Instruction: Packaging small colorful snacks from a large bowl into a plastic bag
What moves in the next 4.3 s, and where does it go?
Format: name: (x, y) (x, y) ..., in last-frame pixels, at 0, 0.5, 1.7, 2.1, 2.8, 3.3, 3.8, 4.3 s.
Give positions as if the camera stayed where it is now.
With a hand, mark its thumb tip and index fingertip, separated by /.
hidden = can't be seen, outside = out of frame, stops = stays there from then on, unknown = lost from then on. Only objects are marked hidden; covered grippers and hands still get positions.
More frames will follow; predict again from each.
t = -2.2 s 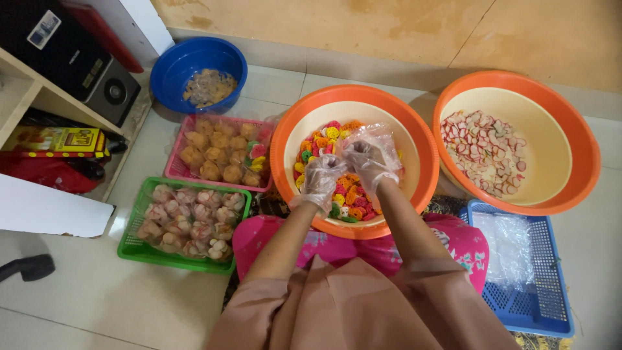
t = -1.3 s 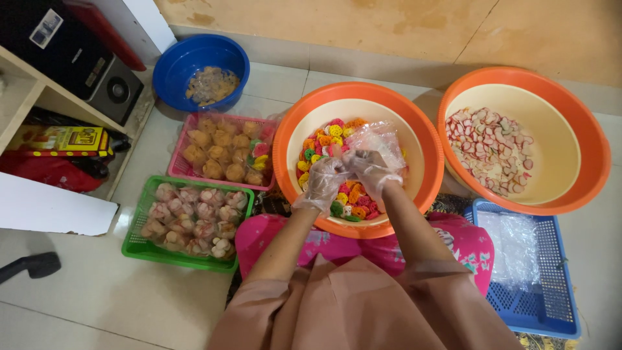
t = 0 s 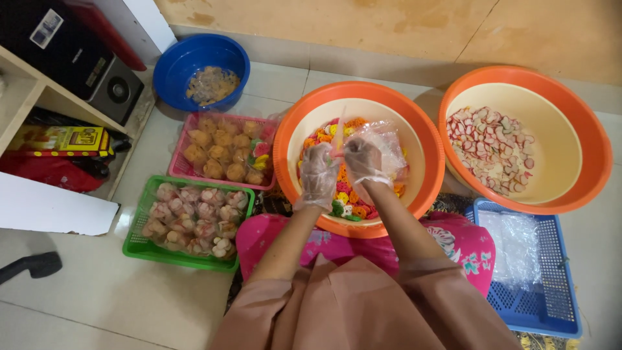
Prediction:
small clear plastic bag: (338, 142) (322, 152) (333, 156) (334, 158) (326, 164) stops
green wheel-shaped snack: hidden hidden (353, 149) (344, 153) (326, 163) (317, 175) stops
left hand: (337, 156)/(331, 151) (314, 151)/(318, 153) (328, 154)/(328, 157) (337, 155)/(336, 156) (303, 153)/(316, 170) (303, 161)/(309, 163) stops
right hand: (347, 149)/(345, 149) (351, 191)/(347, 187) (361, 145)/(362, 151) (348, 151)/(352, 157) (345, 150)/(330, 146) (346, 143)/(338, 132) (356, 189)/(354, 184) (362, 134)/(363, 132)

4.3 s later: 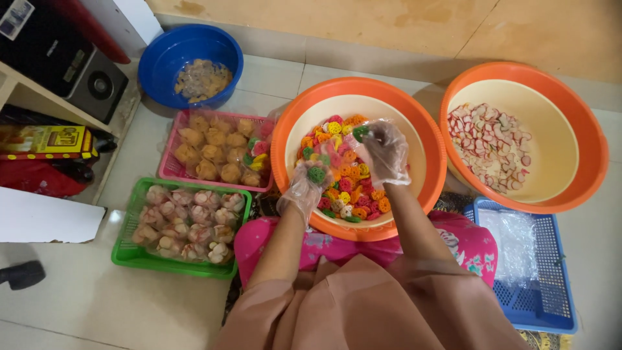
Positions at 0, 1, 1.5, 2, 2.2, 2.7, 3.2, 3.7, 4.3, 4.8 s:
green wheel-shaped snack: (361, 133) (319, 161) (317, 165) (315, 168) hidden hidden hidden hidden hidden hidden
orange wheel-shaped snack: hidden hidden hidden (331, 162) (320, 174) stops
right hand: (362, 135)/(363, 132) (339, 184)/(335, 179) (356, 160)/(360, 171) (340, 141)/(339, 138) (343, 145)/(338, 140) (344, 171)/(344, 165) (345, 170)/(349, 175) (344, 145)/(341, 147) (340, 128)/(328, 125) (328, 182)/(331, 177)

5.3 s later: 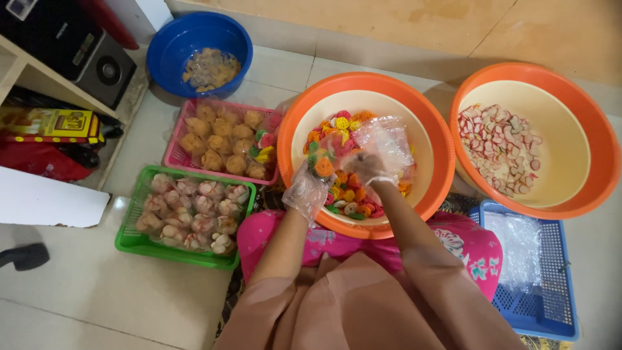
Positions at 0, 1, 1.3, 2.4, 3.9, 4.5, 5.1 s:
right hand: (348, 161)/(348, 161) (364, 135)/(359, 135) (354, 184)/(356, 186) (349, 178)/(351, 176) (332, 152)/(332, 155) (334, 173)/(340, 173) (335, 182)/(338, 181)

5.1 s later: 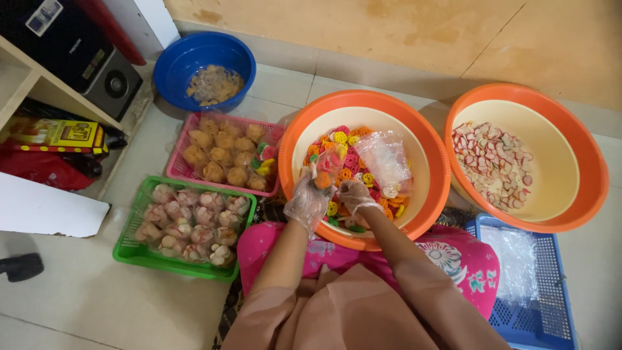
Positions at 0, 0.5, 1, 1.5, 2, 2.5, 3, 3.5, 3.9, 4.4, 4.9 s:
pink wheel-shaped snack: hidden hidden hidden hidden (328, 162) (321, 173) (323, 178) (321, 176) stops
right hand: (333, 196)/(336, 195) (338, 188)/(338, 188) (335, 193)/(336, 193) (355, 160)/(357, 159) (345, 149)/(341, 144) (353, 152)/(347, 153) (340, 178)/(343, 177) (354, 156)/(353, 158) (331, 162)/(320, 156) (340, 164)/(334, 156) (354, 190)/(353, 185)

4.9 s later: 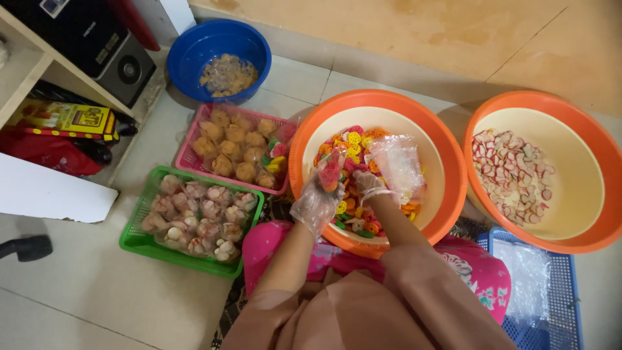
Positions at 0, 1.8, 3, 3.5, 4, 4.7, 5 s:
small clear plastic bag: (331, 171) (331, 179) (271, 138) hidden hidden (269, 137) (269, 137)
left hand: (317, 166)/(329, 171) (337, 162)/(330, 161) (272, 113)/(271, 115) (280, 124)/(280, 123) (287, 121)/(286, 116) (348, 190)/(346, 186) (346, 193)/(348, 183)
right hand: (365, 190)/(363, 185) (335, 183)/(338, 180) (275, 139)/(273, 132) (276, 134)/(277, 131) (287, 145)/(286, 133) (387, 176)/(390, 181) (387, 187)/(390, 188)

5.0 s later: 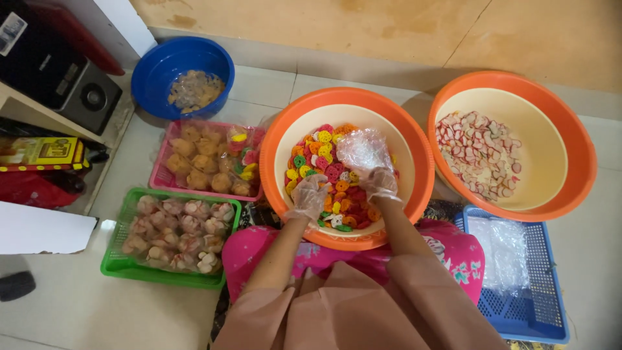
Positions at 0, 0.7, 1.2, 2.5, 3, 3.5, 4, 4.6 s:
small clear plastic bag: hidden (349, 162) (339, 164) (315, 166) (316, 164) (320, 164) (322, 168) (320, 170)
left hand: (327, 191)/(328, 181) (350, 182)/(328, 159) (341, 176)/(335, 168) (315, 165)/(314, 168) (317, 167)/(313, 175) (318, 169)/(319, 174) (313, 170)/(315, 173) (312, 169)/(311, 173)
right hand: (365, 180)/(367, 180) (358, 172)/(352, 173) (340, 156)/(336, 163) (335, 199)/(333, 194) (339, 203)/(337, 201) (329, 162)/(334, 163) (342, 177)/(345, 180) (345, 171)/(348, 150)

